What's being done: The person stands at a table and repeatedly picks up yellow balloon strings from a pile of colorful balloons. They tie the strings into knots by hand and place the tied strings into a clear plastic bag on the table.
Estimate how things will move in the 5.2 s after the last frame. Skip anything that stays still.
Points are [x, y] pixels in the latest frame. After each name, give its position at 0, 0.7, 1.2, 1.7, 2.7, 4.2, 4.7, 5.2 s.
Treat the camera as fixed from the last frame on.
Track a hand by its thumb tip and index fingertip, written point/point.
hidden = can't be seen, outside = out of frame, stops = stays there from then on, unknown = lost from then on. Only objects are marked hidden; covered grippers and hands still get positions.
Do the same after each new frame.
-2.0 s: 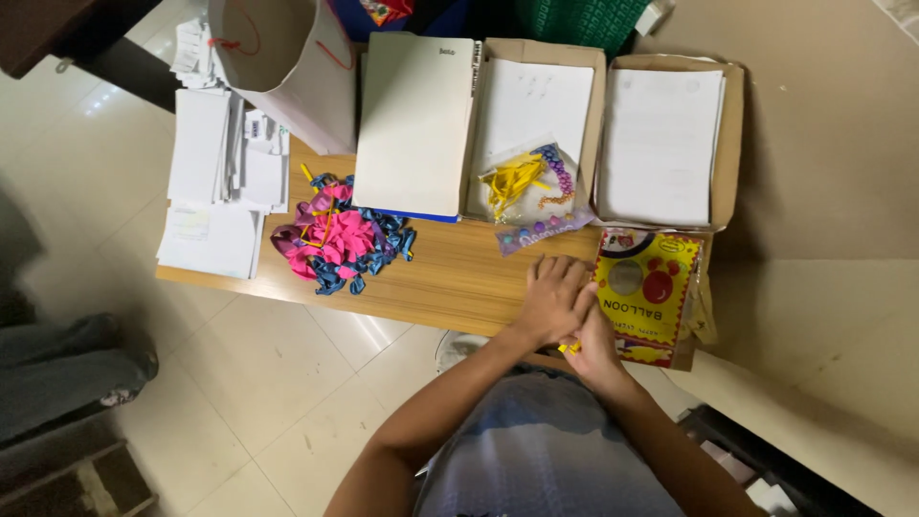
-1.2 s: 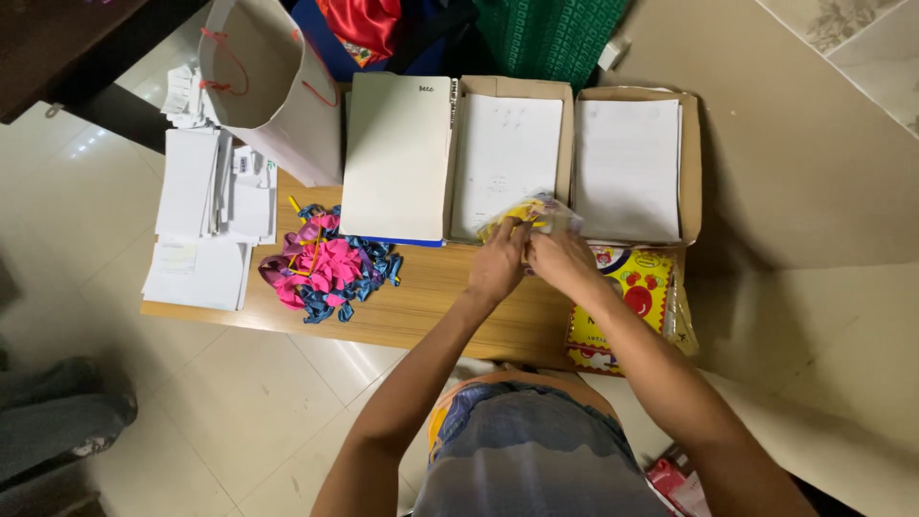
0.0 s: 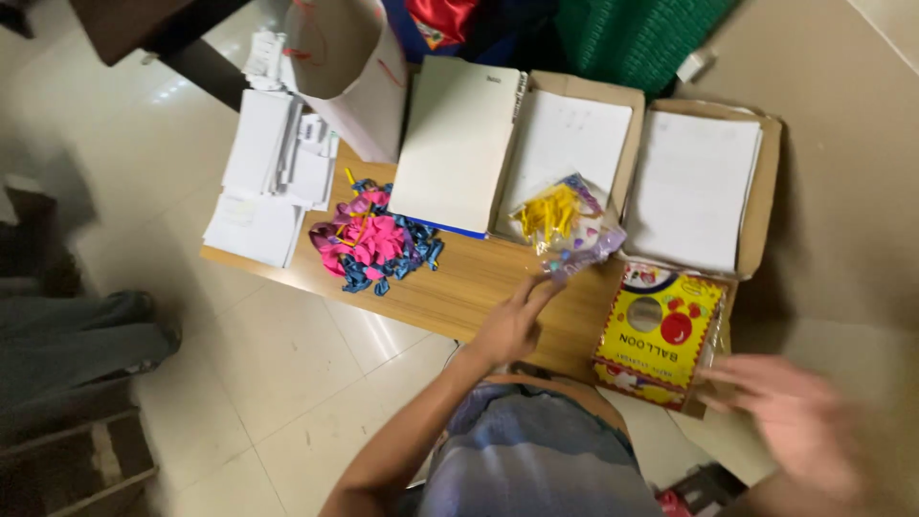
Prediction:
long yellow balloon string: [349, 227] [349, 227] [349, 227] [349, 227] [349, 227] [387, 217] [354, 188] [331, 262]
left hand: [532, 325]/[561, 282] [423, 349]/[438, 305] [304, 355]/[314, 323] [300, 323]/[313, 302] [185, 262]/[222, 258] [370, 288]/[381, 287] [322, 286]/[336, 283] [312, 208]/[317, 210]
right hand: [753, 389]/[700, 362] [695, 317]/[619, 266] [359, 322]/[318, 318] [337, 264]/[323, 275] [292, 252]/[286, 255] [386, 210]/[389, 204] [350, 191]/[346, 183] [313, 288]/[313, 281]

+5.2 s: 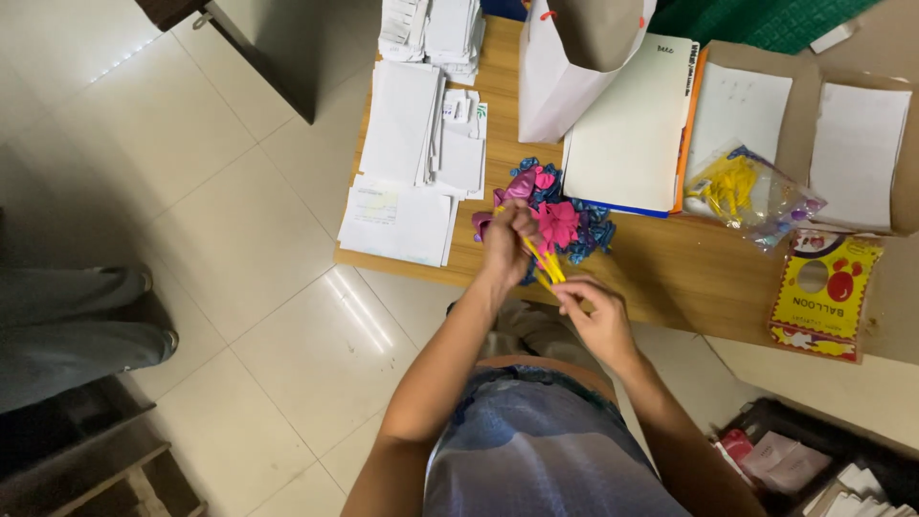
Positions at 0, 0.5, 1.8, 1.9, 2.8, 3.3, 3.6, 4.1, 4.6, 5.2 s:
long yellow balloon string: [544, 263] [562, 281] [526, 284] [527, 275] [517, 265] [518, 269] [512, 295] [555, 299] [467, 334] [502, 331]
yellow balloon string with blue tip: hidden hidden hidden hidden hidden hidden hidden hidden [604, 250] [605, 221]
left hand: [511, 202]/[525, 204] [497, 203]/[506, 226] [497, 294]/[502, 278] [517, 290]/[519, 276] [505, 252]/[514, 256] [515, 265]/[517, 268] [510, 287]/[514, 291] [521, 317]/[517, 333] [486, 315]/[491, 329] [522, 292]/[530, 304]
right hand: [559, 296]/[556, 288] [587, 305]/[577, 293] [531, 292]/[526, 285] [530, 285]/[522, 278] [525, 277]/[524, 272] [524, 273]/[533, 259] [522, 290]/[517, 274] [632, 246]/[635, 242] [605, 254]/[607, 247] [637, 233]/[644, 228]

